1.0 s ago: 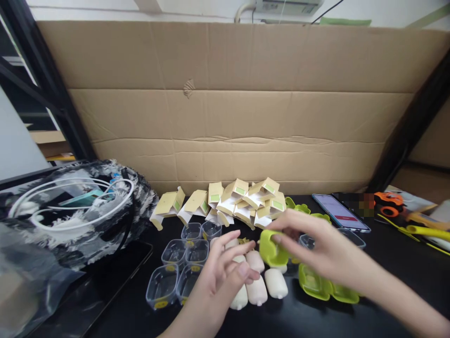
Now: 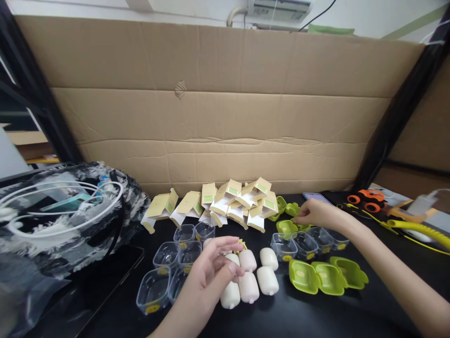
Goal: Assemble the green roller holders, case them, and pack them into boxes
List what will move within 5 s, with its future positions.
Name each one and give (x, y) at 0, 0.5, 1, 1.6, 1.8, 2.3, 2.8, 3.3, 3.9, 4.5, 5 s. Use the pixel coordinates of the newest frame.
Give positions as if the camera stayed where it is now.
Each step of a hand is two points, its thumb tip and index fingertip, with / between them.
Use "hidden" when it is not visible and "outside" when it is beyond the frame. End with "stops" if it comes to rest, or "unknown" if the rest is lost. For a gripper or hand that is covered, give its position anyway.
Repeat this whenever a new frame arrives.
green plastic holder cap: (302, 223) (290, 205) (232, 255) (229, 245) (227, 245) (235, 246) (239, 246) (240, 247) (246, 255) (244, 251) (247, 255)
small yellow plastic hook: hidden hidden hidden hidden hidden (251, 233) (240, 251) (240, 250) (242, 253) (244, 256) (246, 261)
left hand: (237, 258)/(239, 243) (236, 252)/(246, 249) (229, 237)/(241, 243) (224, 238)/(230, 231) (224, 241)/(230, 237) (236, 245)/(241, 242) (246, 258)/(251, 244) (247, 260)/(250, 243) (254, 271)/(259, 253) (248, 264)/(251, 236) (252, 269)/(254, 241)
right hand: (294, 218)/(298, 218) (287, 210)/(289, 215) (256, 236)/(252, 240) (239, 242)/(245, 242) (244, 237)/(246, 238) (259, 237)/(252, 233) (262, 269)/(241, 260) (266, 273)/(243, 258) (267, 276)/(246, 264) (254, 255)/(247, 238) (255, 262)/(249, 241)

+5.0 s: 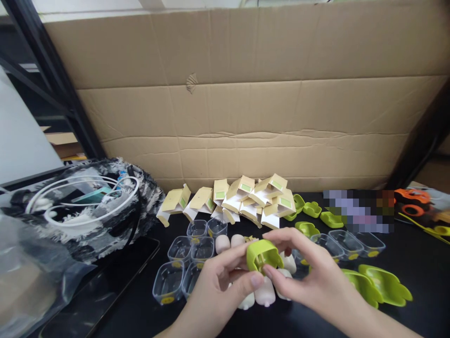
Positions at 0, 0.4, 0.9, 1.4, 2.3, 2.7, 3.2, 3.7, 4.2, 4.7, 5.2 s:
green plastic holder cap: (264, 256) (265, 257) (265, 257) (265, 258) (264, 260) (269, 269) (326, 207) (321, 224) stops
green plastic holder cap: (333, 220) (333, 220) (333, 220) (333, 220) (333, 220) (333, 220) (333, 220) (333, 220) (338, 221) (265, 272) (237, 263)
left hand: (269, 272)/(270, 242) (269, 274)/(270, 241) (270, 274)/(270, 240) (269, 274)/(270, 243) (272, 281)/(277, 252) (271, 292)/(269, 248) (248, 256)/(248, 238) (248, 257)/(247, 238) (251, 258)/(251, 241) (261, 277)/(260, 247) (239, 254)/(247, 234)
right hand: (271, 263)/(265, 241) (271, 264)/(267, 242) (271, 263)/(266, 243) (269, 262)/(266, 245) (269, 257)/(266, 249) (276, 259)/(269, 256) (320, 200)/(320, 200) (327, 209)/(329, 209) (333, 205)/(335, 203) (280, 243)/(282, 247) (254, 238)/(250, 238)

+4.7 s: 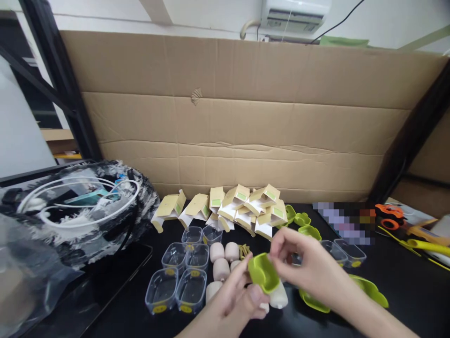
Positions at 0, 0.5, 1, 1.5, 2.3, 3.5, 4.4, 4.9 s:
green plastic holder cap: (264, 272) (239, 264) (243, 259) (260, 260) (261, 268) (265, 269) (265, 268) (325, 224)
small yellow plastic hook: hidden hidden (274, 228) (258, 273) hidden hidden (251, 253) hidden
left hand: (256, 283)/(255, 255) (236, 260)/(244, 242) (245, 257)/(254, 254) (263, 279)/(267, 259) (270, 292)/(275, 282) (272, 294)/(273, 258) (262, 291)/(257, 246) (247, 264)/(242, 239)
right hand: (274, 251)/(276, 255) (249, 246)/(245, 247) (270, 231)/(269, 223) (276, 283)/(261, 282) (285, 302)/(254, 283) (264, 272)/(259, 259) (267, 276)/(258, 262) (320, 212)/(321, 212)

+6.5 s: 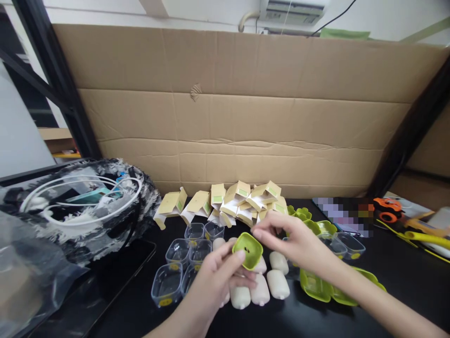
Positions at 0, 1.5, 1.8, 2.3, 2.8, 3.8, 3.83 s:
green plastic holder cap: (247, 251) (253, 249) (253, 249) (255, 253) (257, 250) (261, 263) (261, 263)
left hand: (252, 248)/(254, 244) (255, 254)/(258, 244) (257, 254)/(259, 244) (262, 266)/(265, 248) (260, 264)/(257, 241) (266, 287)/(262, 252) (266, 287)/(262, 251)
right hand: (256, 229)/(254, 235) (272, 270)/(250, 260) (269, 274)/(252, 260) (277, 280)/(253, 264) (268, 259)/(261, 248) (270, 258)/(262, 257) (270, 257)/(262, 257)

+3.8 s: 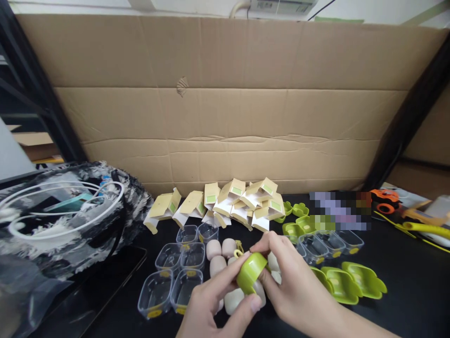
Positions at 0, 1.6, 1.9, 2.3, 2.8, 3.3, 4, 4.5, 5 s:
green plastic holder cap: (252, 272) (268, 240) stops
green plastic holder cap: (300, 209) (300, 209) (300, 209) (300, 210) (263, 225) (219, 245) (223, 246) (234, 253) (238, 259)
small yellow plastic hook: hidden hidden hidden hidden hidden hidden hidden (258, 230) (240, 256)
left hand: (259, 296)/(255, 256) (234, 253)/(233, 239) (234, 255)/(233, 240) (235, 256)/(236, 245) (236, 255)/(241, 237) (225, 245)/(231, 236) (222, 236)/(233, 249) (233, 244)/(242, 250) (244, 255)/(253, 252)
right hand: (264, 261)/(256, 262) (273, 230)/(264, 233) (296, 192)/(297, 190) (299, 201)/(300, 197) (273, 220)/(271, 215) (251, 231)/(247, 233) (236, 241)/(241, 237) (262, 228)/(253, 222) (257, 272)/(242, 269)

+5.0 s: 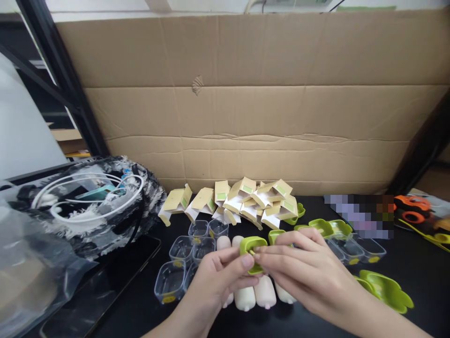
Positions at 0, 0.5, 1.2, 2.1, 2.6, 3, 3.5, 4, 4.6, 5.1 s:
green plastic holder cap: (253, 253) (258, 256) (262, 257) (275, 270) (323, 210) (322, 217) stops
green plastic holder cap: (298, 211) (298, 211) (298, 211) (298, 211) (298, 211) (298, 210) (315, 181) (232, 231) (234, 234) (244, 237)
small yellow plastic hook: (253, 252) (256, 257) (261, 265) (254, 249) hidden hidden hidden hidden hidden hidden
small yellow plastic hook: hidden hidden hidden hidden (250, 252) (250, 252) (250, 252) (250, 252) (268, 228) (265, 220)
left hand: (258, 251)/(266, 248) (265, 261)/(268, 257) (267, 272)/(266, 247) (271, 297)/(264, 250) unknown
right hand: (270, 268)/(255, 264) (279, 279)/(258, 266) (271, 261)/(263, 240) (277, 259)/(271, 260) (313, 198)/(313, 195) (305, 203)/(307, 200) (314, 183)/(318, 186) (258, 222)/(259, 233) (269, 218)/(271, 230) (269, 224)/(262, 217)

